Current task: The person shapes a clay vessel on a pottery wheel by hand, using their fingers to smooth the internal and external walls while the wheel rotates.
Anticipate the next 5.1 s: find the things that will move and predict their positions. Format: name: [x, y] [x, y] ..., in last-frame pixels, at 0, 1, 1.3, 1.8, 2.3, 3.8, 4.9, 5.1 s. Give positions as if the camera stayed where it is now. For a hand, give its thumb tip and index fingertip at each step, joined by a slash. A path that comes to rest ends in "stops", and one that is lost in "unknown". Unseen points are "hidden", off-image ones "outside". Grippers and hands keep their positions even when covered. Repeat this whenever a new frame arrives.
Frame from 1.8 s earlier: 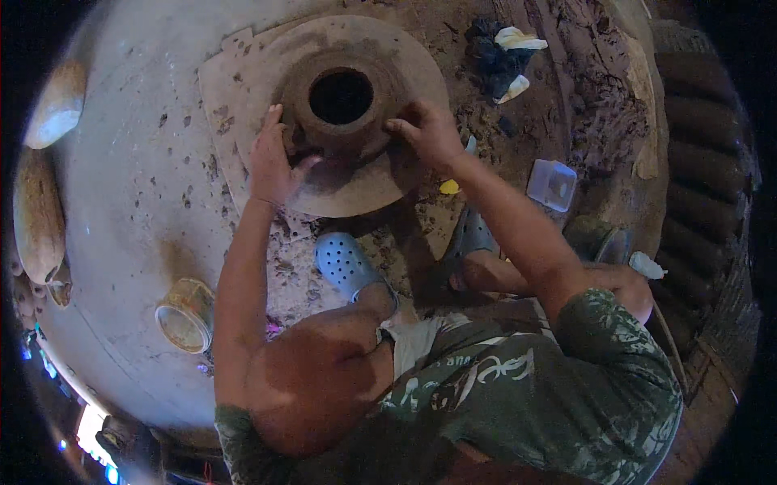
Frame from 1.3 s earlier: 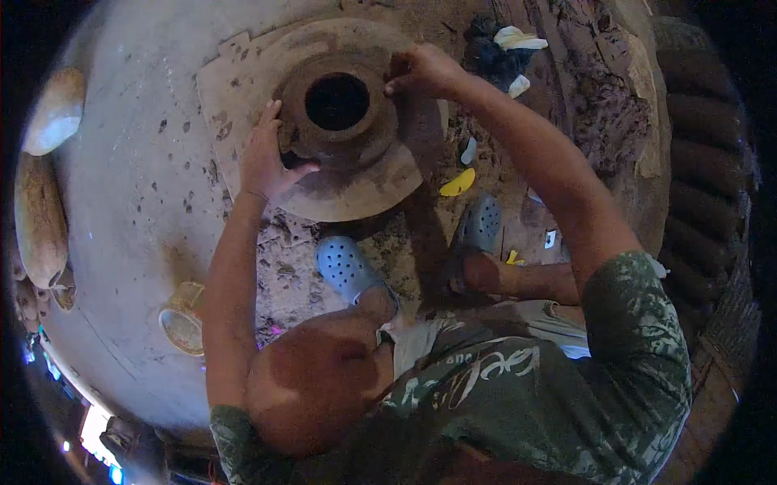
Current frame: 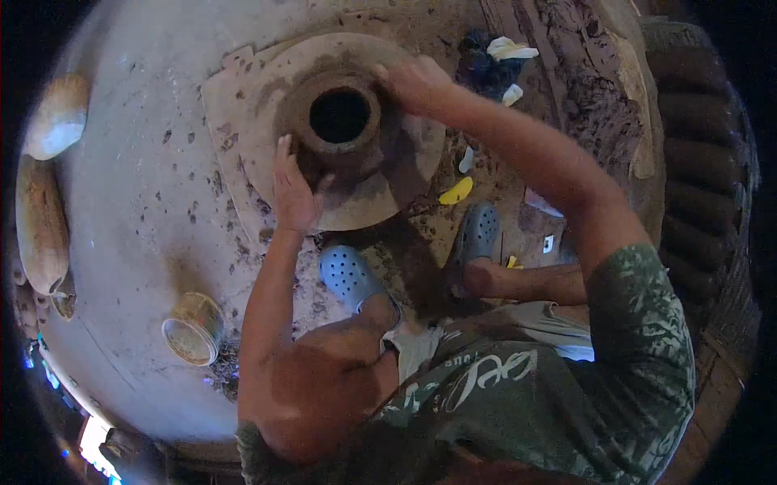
small lump of wet clay: hidden hidden hidden [372, 217] [370, 225] [304, 160] [295, 156] [297, 166]
left hand: [330, 176]/[292, 148] [338, 174]/[302, 157] [365, 213]/[370, 207] [385, 221]/[386, 214] [359, 197]/[366, 208] [322, 172]/[289, 144] [312, 167]/[281, 123] [312, 174]/[278, 140]
right hand: [390, 88]/[383, 76] [391, 187]/[391, 181] [376, 228]/[368, 204] [393, 232]/[385, 215] [391, 222]/[386, 208] [348, 192]/[343, 183] [411, 149]/[404, 142] [414, 115]/[409, 103]

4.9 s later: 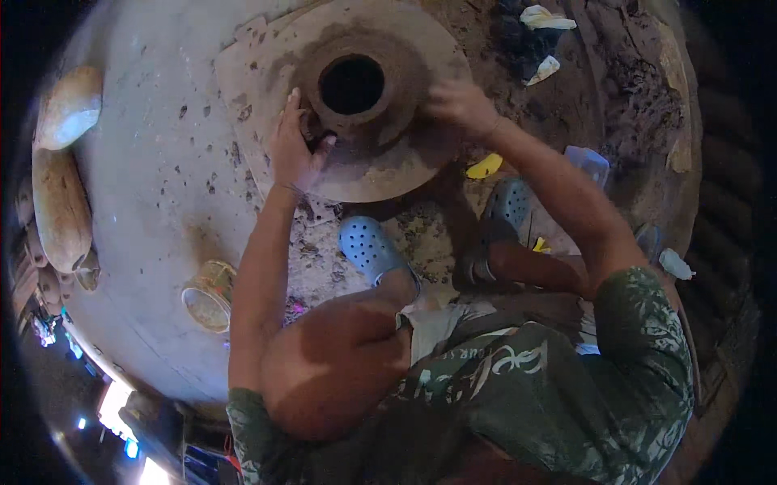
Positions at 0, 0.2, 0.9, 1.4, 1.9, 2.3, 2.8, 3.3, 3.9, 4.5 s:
small lump of wet clay: [311, 126] [315, 137] [326, 147] [327, 148] [327, 146] [326, 146] [378, 198] [393, 202] [319, 152] [321, 140]
left hand: [330, 137]/[295, 94] [331, 144]/[293, 111] [366, 156]/[309, 132] [366, 160]/[304, 133] [364, 158]/[302, 130] [364, 153]/[304, 128] [373, 179]/[382, 185] [404, 207]/[402, 204] [337, 148]/[309, 138] [340, 134]/[301, 120]
right hand: [436, 119]/[428, 112] [439, 83]/[433, 70] [419, 113]/[424, 109] [414, 117]/[421, 120] [424, 100]/[416, 83] [382, 171]/[385, 152] [381, 199]/[379, 178] [413, 208]/[406, 196] [398, 171]/[400, 162] [368, 162]/[367, 155]

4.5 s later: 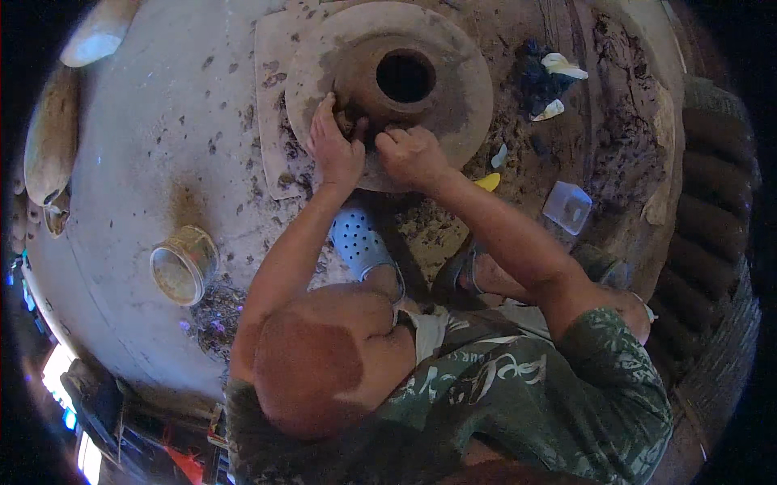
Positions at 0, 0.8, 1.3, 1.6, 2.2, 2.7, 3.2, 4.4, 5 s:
small lump of wet clay: [345, 122] [330, 102] [327, 106] [347, 130] [387, 178] [317, 155] hidden hidden hidden
left hand: [364, 122]/[331, 99] [348, 108]/[336, 75] [345, 112]/[327, 76] [376, 151]/[349, 122] [396, 185]/[374, 153] [341, 162]/[330, 160] [516, 289]/[475, 284] [585, 136]/[563, 130] [471, 173]/[473, 180]
right hand: [385, 154]/[386, 146] [411, 155]/[403, 146] [466, 97]/[465, 80] [454, 100]/[452, 90] [404, 178]/[409, 172] [485, 203]/[492, 197] [513, 307]/[526, 264] [596, 191]/[587, 144] [479, 198]/[478, 179]

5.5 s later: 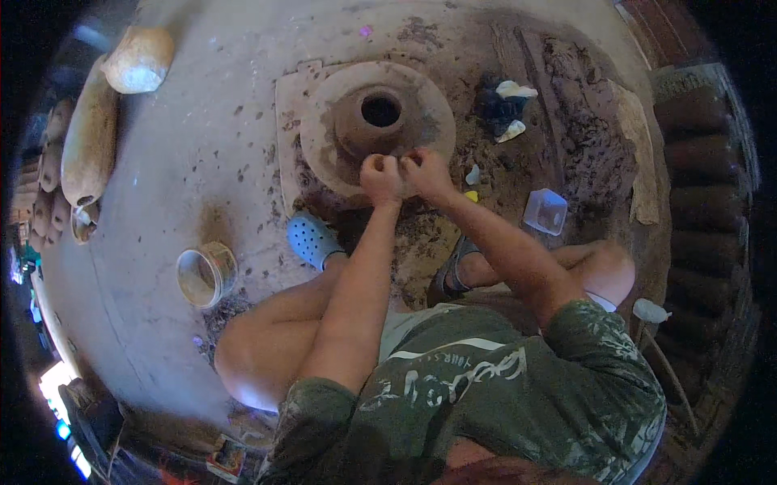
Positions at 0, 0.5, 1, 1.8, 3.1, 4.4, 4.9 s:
small lump of wet clay: hidden [369, 164] [364, 164] [350, 155] hidden hidden hidden
left hand: [385, 155]/[382, 160] [390, 162]/[350, 155] [390, 168]/[347, 149] [376, 171]/[334, 131] [387, 169]/[365, 160] [380, 167]/[360, 157] [395, 156]/[404, 174]
right hand: [405, 157]/[408, 157] [406, 153]/[412, 150] [399, 153]/[411, 149] [411, 139]/[419, 127] [404, 180]/[414, 140] [408, 207]/[390, 184] [407, 189]/[410, 169]

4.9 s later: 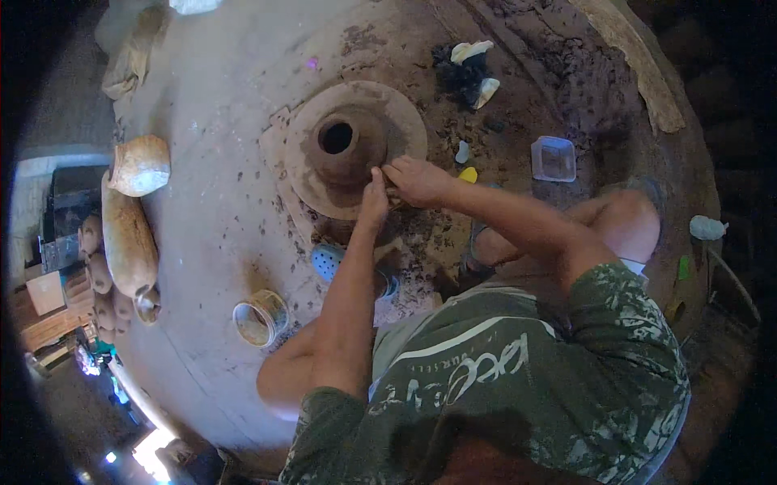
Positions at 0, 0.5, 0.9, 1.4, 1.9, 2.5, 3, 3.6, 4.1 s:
left hand: [371, 168]/[391, 178] [324, 145]/[329, 152] [227, 196]/[232, 204] [222, 250]/[214, 237] [278, 195]/[265, 169] [383, 164]/[391, 188] [394, 196]/[404, 204] [377, 187]/[393, 195] [342, 182]/[343, 183]
right hand: [390, 195]/[387, 175] [534, 102]/[537, 95] [638, 237]/[639, 234] [610, 226]/[610, 221] [569, 88]/[574, 85] [384, 194]/[377, 172] [397, 209]/[394, 197] [394, 202]/[388, 191] [381, 173]/[383, 167]

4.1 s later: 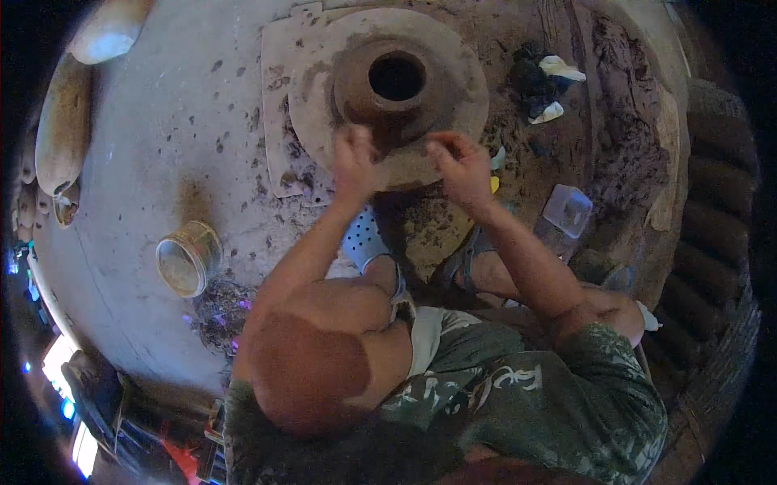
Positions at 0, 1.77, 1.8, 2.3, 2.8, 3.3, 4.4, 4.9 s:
small lump of wet clay: hidden [345, 109] [345, 108] [349, 108] [354, 116] [366, 125] [350, 118] [348, 110]
left hand: [364, 133]/[360, 131] [375, 126]/[339, 92] [374, 125]/[339, 92] [375, 125]/[343, 86] [379, 128]/[342, 87] [379, 134]/[350, 102] [369, 130]/[342, 87] [363, 121]/[343, 81]
right hand: [426, 151]/[427, 141] [408, 117]/[432, 64] [409, 115]/[433, 63] [406, 119]/[432, 68] [402, 119]/[434, 68] [400, 121]/[442, 67] [398, 118]/[438, 42] [409, 116]/[440, 45]

